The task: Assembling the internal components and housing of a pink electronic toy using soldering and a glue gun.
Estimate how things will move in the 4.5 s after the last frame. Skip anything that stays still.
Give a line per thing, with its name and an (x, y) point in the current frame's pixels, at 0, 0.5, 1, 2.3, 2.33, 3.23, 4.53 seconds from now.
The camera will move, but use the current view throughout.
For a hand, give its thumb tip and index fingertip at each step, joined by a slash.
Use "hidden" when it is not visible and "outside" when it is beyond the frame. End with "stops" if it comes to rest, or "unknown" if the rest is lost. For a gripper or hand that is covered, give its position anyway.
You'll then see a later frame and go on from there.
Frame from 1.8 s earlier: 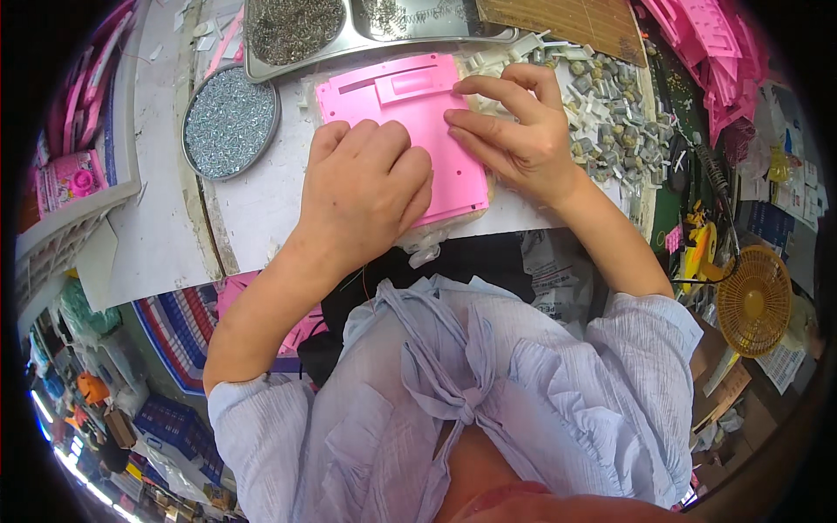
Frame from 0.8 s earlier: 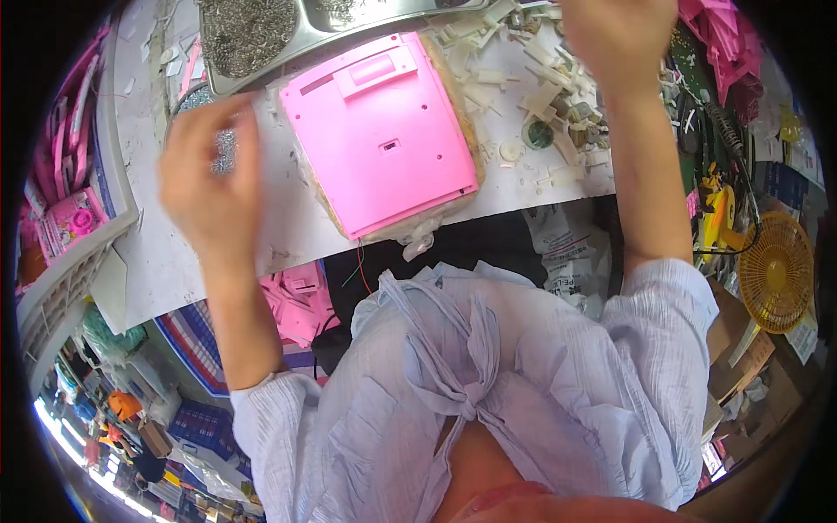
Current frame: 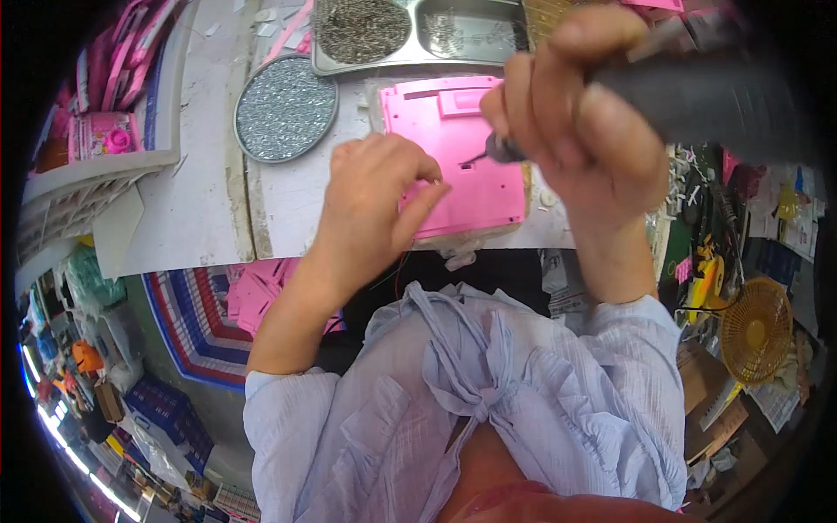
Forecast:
closed pink toy housing: (454, 154) (454, 154) (454, 154) (454, 150) (451, 148) (452, 150) (412, 155)
gray electric screwdriver: (674, 105) (673, 174) (690, 143) (668, 153) (661, 156) (619, 24) outside
left hand: (428, 180)/(417, 174) (448, 202)/(444, 189) (275, 102)/(265, 103) (462, 210)/(450, 205) (463, 210)/(451, 205) (465, 219)/(454, 213) (289, 122)/(280, 120)
right hand: (596, 116)/(552, 19) (572, 204)/(541, 107) (621, 155)/(592, 82) (549, 159)/(570, 160) (529, 149)/(556, 151) (519, 34)/(536, 42) (388, 16)/(378, 12)

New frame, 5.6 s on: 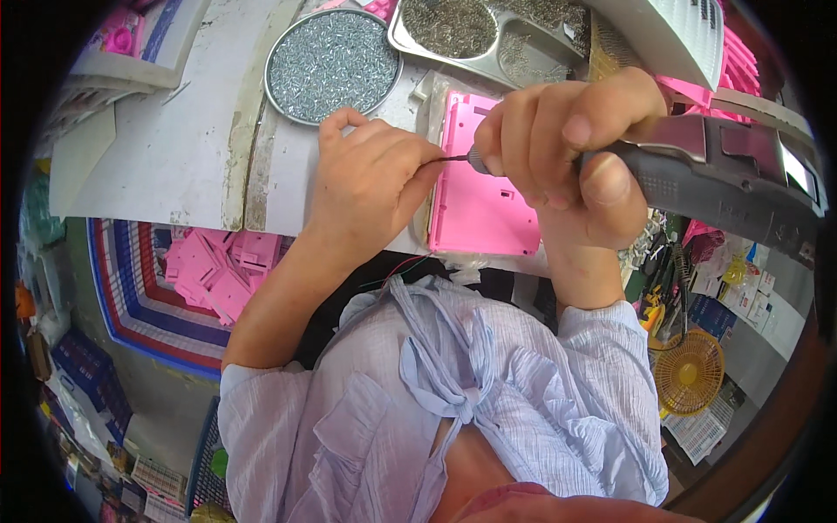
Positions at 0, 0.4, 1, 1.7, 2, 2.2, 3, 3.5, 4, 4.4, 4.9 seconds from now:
closed pink toy housing: (484, 180) (484, 180) (484, 180) (484, 180) (484, 180) (493, 177) (503, 177) (503, 174) (502, 177) (500, 181) (204, 291)
gray electric screwdriver: (687, 183) (652, 222) (615, 244) (667, 343) (645, 326) (600, 323) (711, 227) (713, 229) (673, 271) (703, 292) (733, 236)
left hand: (436, 170)/(432, 160) (334, 88)/(321, 77) (350, 80)/(332, 81) (440, 240)/(442, 229) (440, 254)/(473, 204) (419, 248)/(462, 205) (480, 206)/(509, 176) (478, 203)/(510, 173) (478, 204)/(511, 174) (506, 145)/(522, 105) (203, 315)/(205, 322)
right hand: (620, 194)/(572, 133) (520, 221)/(527, 183) (449, 220)/(457, 205) (613, 353)/(595, 283) (542, 335)/(542, 277) (461, 304)/(485, 281) (648, 179)/(647, 166) (656, 188)/(659, 159) (604, 238)/(606, 220) (651, 265)/(651, 231) (704, 225)/(701, 182)

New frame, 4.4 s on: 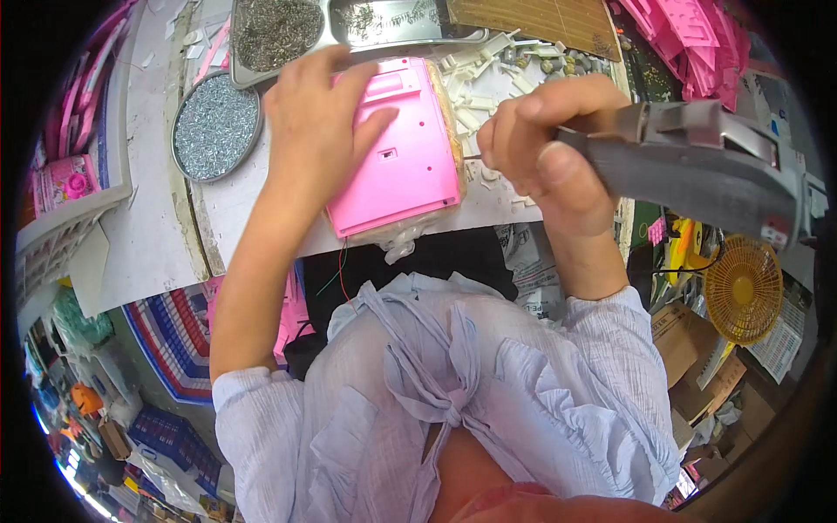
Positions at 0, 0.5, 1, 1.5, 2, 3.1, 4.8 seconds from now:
closed pink toy housing: (388, 146) (235, 336) hidden hidden hidden hidden hidden
gray electric screwdriver: (667, 163) (674, 68) (630, 39) (638, 42) (630, 27) hidden hidden
left hand: (382, 109)/(371, 65) (242, 355)/(246, 361) (74, 110)/(74, 128) unknown
right hand: (545, 155)/(527, 109) (612, 58)/(569, 5) (558, 14)/outside (587, 22)/(563, 4) (583, 14)/outside (415, 150)/(389, 142) (409, 124)/(410, 116)

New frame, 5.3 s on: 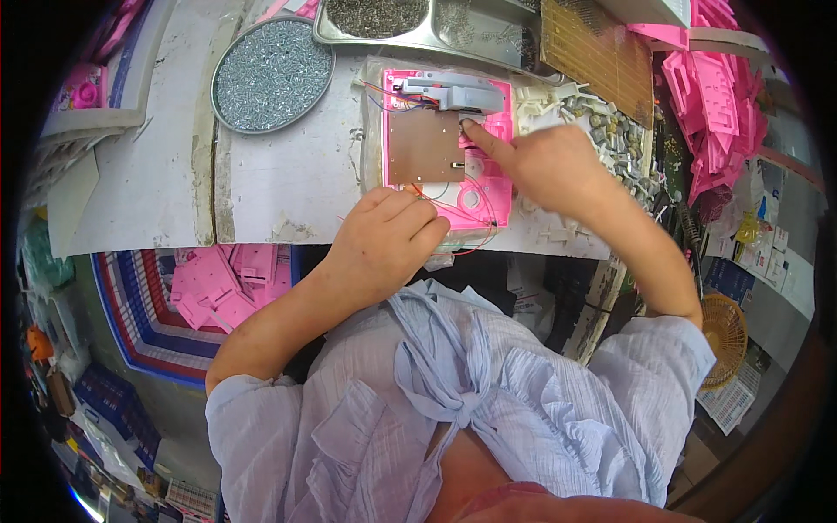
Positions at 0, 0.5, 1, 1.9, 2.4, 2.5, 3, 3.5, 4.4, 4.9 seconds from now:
open pink toy housing with circuit board: (445, 150) (444, 151) (441, 152) (437, 152) (429, 165) (426, 167) (432, 159) (428, 151) (426, 153) (452, 148)
left hand: (425, 250)/(444, 225) (427, 258)/(443, 230) (385, 288)/(381, 271) (392, 246)/(389, 228) (382, 254)/(385, 239) (385, 254)/(385, 241) (386, 246)/(384, 233) (379, 241)/(386, 223) (377, 251)/(386, 230) (466, 29)/(465, 18)
right hand: (504, 163)/(470, 130) (514, 145)/(472, 133) (453, 250)/(425, 217) (476, 230)/(474, 195) unknown

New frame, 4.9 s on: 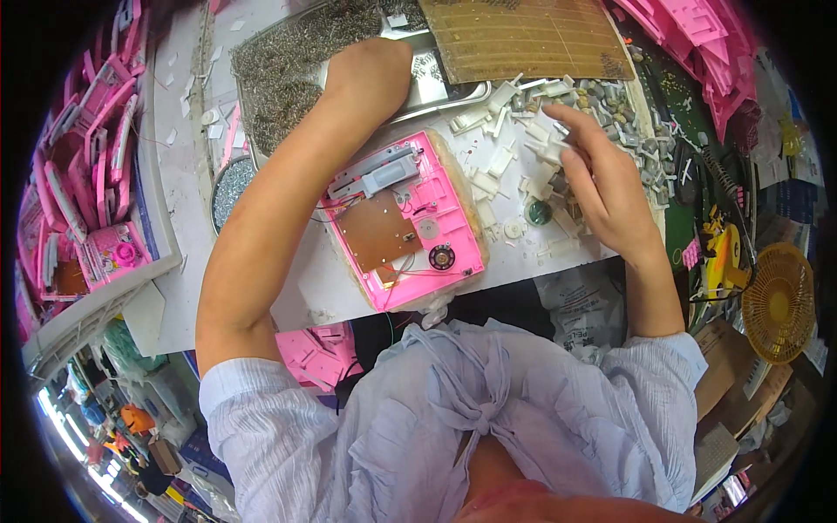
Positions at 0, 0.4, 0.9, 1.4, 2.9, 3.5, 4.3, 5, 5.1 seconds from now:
white plastic button piece: (555, 128) (508, 85) (398, 79) (376, 74) (484, 315) (504, 216) (440, 227) stops
left hand: (392, 77)/(386, 66) (403, 57)/(400, 42) (377, 85)/(375, 100) (375, 66)/(375, 88) (453, 315)/(463, 324) (444, 210)/(432, 205) (398, 222)/(388, 225) (433, 258)/(434, 226) (427, 258)/(432, 227)
right hand: (568, 151)/(552, 120) (478, 88)/(481, 94) (398, 86)/(410, 89) (388, 103)/(379, 100) (490, 334)/(468, 313) (519, 229)/(505, 204) (463, 233)/(448, 217) (574, 116)/(593, 110) (565, 122)/(588, 115)

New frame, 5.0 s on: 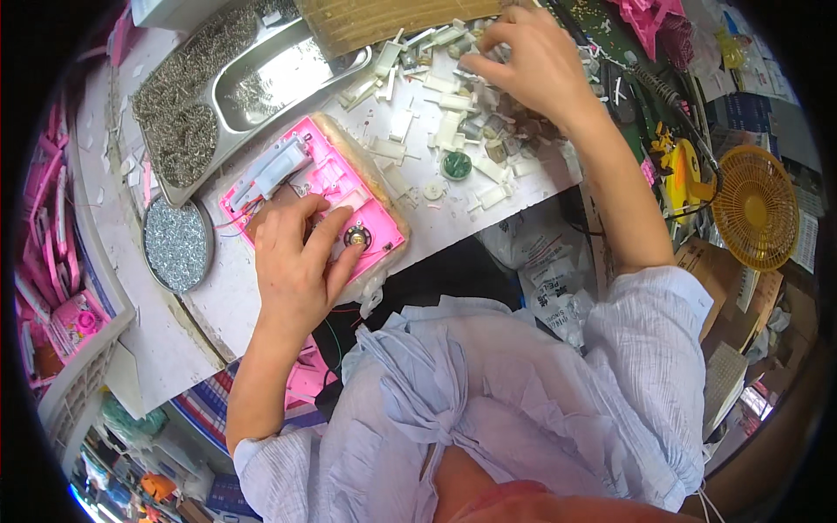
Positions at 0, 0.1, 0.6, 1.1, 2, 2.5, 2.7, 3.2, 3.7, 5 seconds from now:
gray and white plastic plunger piece: hidden hidden (392, 180) (468, 180) (514, 142) (473, 162) (472, 165) (479, 160) (498, 142) (362, 235)
left hand: (355, 245)/(346, 211) (350, 246)/(344, 212) (395, 194)/(389, 202) outside outside outside outside outside outside (357, 260)/(329, 229)
right hand: (472, 60)/(493, 50) (468, 70)/(493, 58) (409, 204)/(391, 164) (478, 211)/(463, 158) (511, 169)/(511, 122) (478, 186)/(471, 144) (479, 193)/(470, 149) (484, 183)/(477, 143) (501, 164)/(498, 124) (377, 255)/(344, 211)

